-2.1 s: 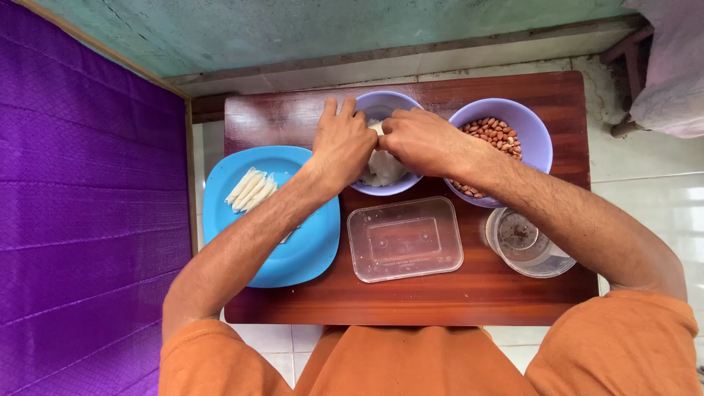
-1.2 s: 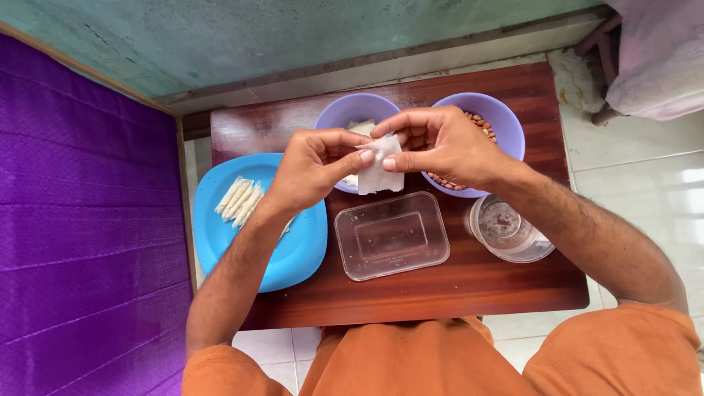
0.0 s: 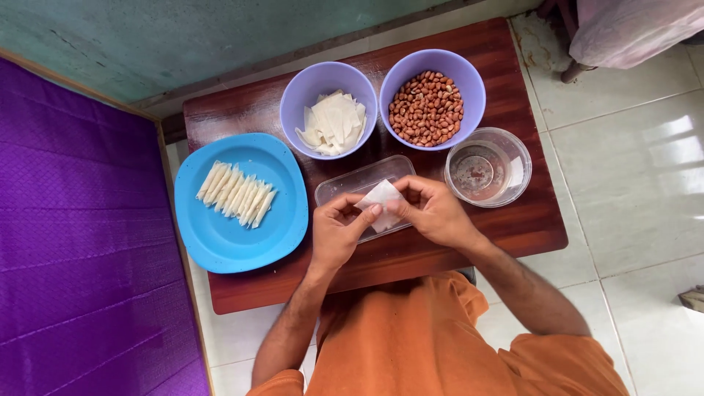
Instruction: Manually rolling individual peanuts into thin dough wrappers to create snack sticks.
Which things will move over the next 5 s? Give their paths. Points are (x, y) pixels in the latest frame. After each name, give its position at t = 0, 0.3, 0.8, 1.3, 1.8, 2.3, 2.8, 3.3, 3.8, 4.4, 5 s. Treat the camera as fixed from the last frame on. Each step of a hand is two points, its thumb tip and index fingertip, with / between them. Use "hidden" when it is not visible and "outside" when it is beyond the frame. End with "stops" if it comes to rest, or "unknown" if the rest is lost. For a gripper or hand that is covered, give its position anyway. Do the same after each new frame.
thin white dough wrapper: (382, 205) (386, 206) (399, 189) (394, 195) (380, 202) (391, 177) (388, 182) (388, 183) (385, 183) (386, 178) (380, 188)
left hand: (382, 209)/(376, 200) (385, 209)/(380, 203) (391, 214)/(392, 199) (383, 214)/(384, 200) (369, 203)/(368, 207) (389, 196)/(390, 188) (391, 199)/(387, 196) (389, 200)/(386, 197) (388, 201)/(385, 199) (389, 199)/(380, 202) (370, 209)/(374, 204)
right hand: (384, 203)/(380, 198) (393, 211)/(392, 206) (412, 210)/(399, 194) (417, 206)/(395, 185) (398, 205)/(395, 206) (405, 189)/(409, 186) (405, 193)/(399, 190) (405, 198)/(394, 193) (393, 193)/(397, 181) (403, 186)/(391, 188) (461, 175)/(443, 164)

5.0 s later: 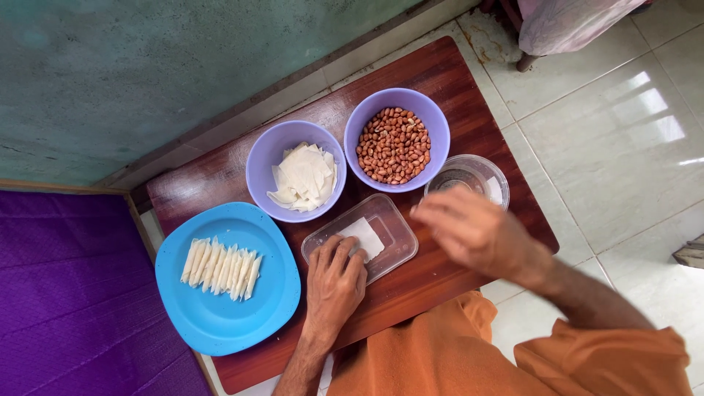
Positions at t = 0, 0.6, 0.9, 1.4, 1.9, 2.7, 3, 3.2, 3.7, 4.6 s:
left hand: (357, 261)/(360, 256) (386, 210)/(381, 200) (381, 184)/(371, 156) (373, 153)/(372, 148) (381, 153)/(383, 145) (381, 163)/(381, 156) (395, 156)/(397, 126) (400, 156)/(400, 132) (382, 138)/(375, 136) (376, 149)/(377, 140)
right hand: (438, 217)/(417, 212) (401, 176)/(369, 149) (401, 149)/(384, 136) (408, 128)/(394, 125) (407, 126)/(393, 123) (417, 121)/(405, 120) (424, 127)/(410, 126) (421, 141)/(404, 139) (408, 146)/(409, 140) (421, 128)/(419, 128)

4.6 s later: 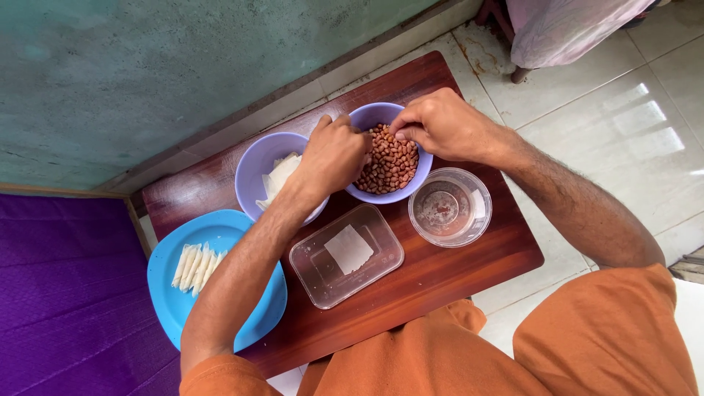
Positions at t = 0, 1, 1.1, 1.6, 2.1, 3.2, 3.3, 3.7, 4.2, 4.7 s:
pinch of peanuts: hidden (338, 183) (328, 192) (304, 258) (344, 259) hidden hidden hidden hidden hidden
left hand: (362, 156)/(362, 147) (325, 188)/(331, 182) (316, 198)/(323, 191) (295, 260)/(300, 260) (337, 271)/(336, 268) stops
right hand: (398, 134)/(397, 134) (347, 180)/(349, 191) (339, 189)/(339, 200) (314, 255)/(304, 255) (352, 259)/(345, 255) (346, 274)/(346, 271) (347, 273)/(347, 272) (349, 274)/(349, 271) (344, 272)/(345, 269) (345, 270)/(346, 270)

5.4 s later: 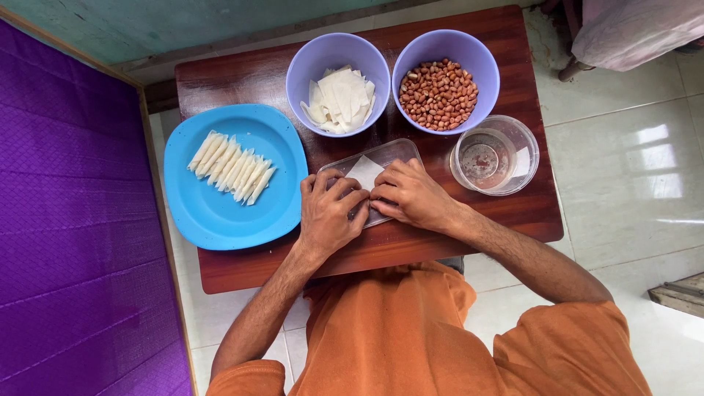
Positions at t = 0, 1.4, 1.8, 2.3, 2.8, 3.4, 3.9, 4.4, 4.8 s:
right hand: (374, 200)/(377, 197) (372, 190)/(375, 188) (373, 194)/(374, 191) (374, 191)/(375, 190) (375, 188)/(380, 189) (374, 188)/(377, 188) (374, 183)/(379, 185) (375, 180)/(379, 182) (370, 180)/(377, 180)

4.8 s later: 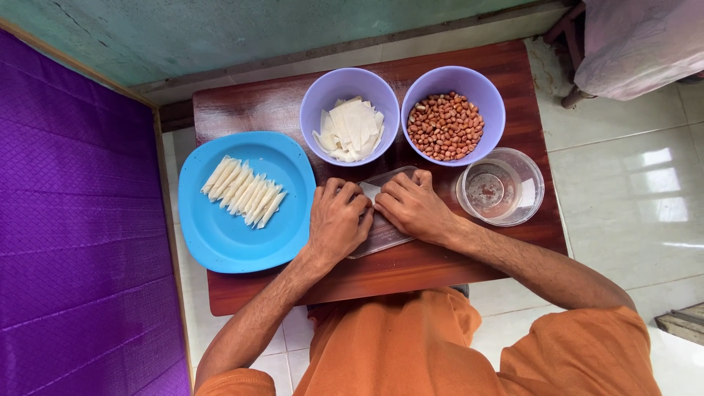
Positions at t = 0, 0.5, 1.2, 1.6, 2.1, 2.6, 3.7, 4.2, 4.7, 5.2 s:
thin white dough wrapper: (370, 192) (370, 193) (367, 192) (368, 190) (368, 191) (367, 192) (366, 192) (381, 167) (392, 177) (388, 164)
left hand: (368, 207)/(366, 205) (369, 207)/(367, 204) (366, 203)/(363, 202) (364, 202)/(362, 199) (366, 200)/(364, 200) (366, 198)/(361, 197) (367, 186)/(366, 179) (391, 179)/(360, 144) (397, 187)/(395, 160) (395, 176)/(388, 163)
right hand: (376, 201)/(383, 201) (376, 204)/(379, 202) (375, 200)/(377, 200) (375, 199)/(374, 198) (373, 200)/(376, 195) (375, 195)/(375, 191) (370, 191)/(372, 188) (397, 172)/(392, 168) (405, 176)/(402, 182) (388, 189)/(392, 151)

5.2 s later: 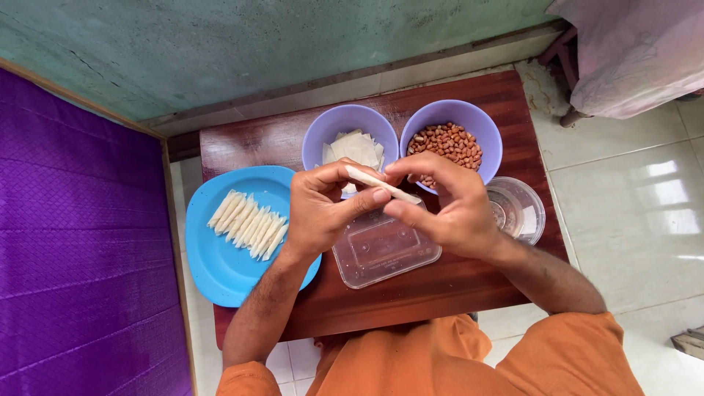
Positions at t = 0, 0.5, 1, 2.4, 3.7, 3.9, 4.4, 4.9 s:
thin white dough wrapper: (382, 185) (382, 184) (392, 186) (485, 171) (474, 167) (457, 167) (408, 175) (393, 180)
left hand: (389, 196)/(382, 184) (390, 195)/(388, 179) (388, 189)/(387, 185) (487, 174)/(474, 127) (469, 173)/(452, 134) (451, 178)/(430, 139) (413, 191)/(388, 153) (391, 198)/(365, 157)
right hand: (383, 208)/(385, 173) (392, 190)/(394, 183) (399, 187)/(391, 182) (485, 211)/(494, 175) (488, 203)/(492, 167) (465, 199)/(471, 169) (426, 190)/(424, 178) (401, 203)/(411, 173)

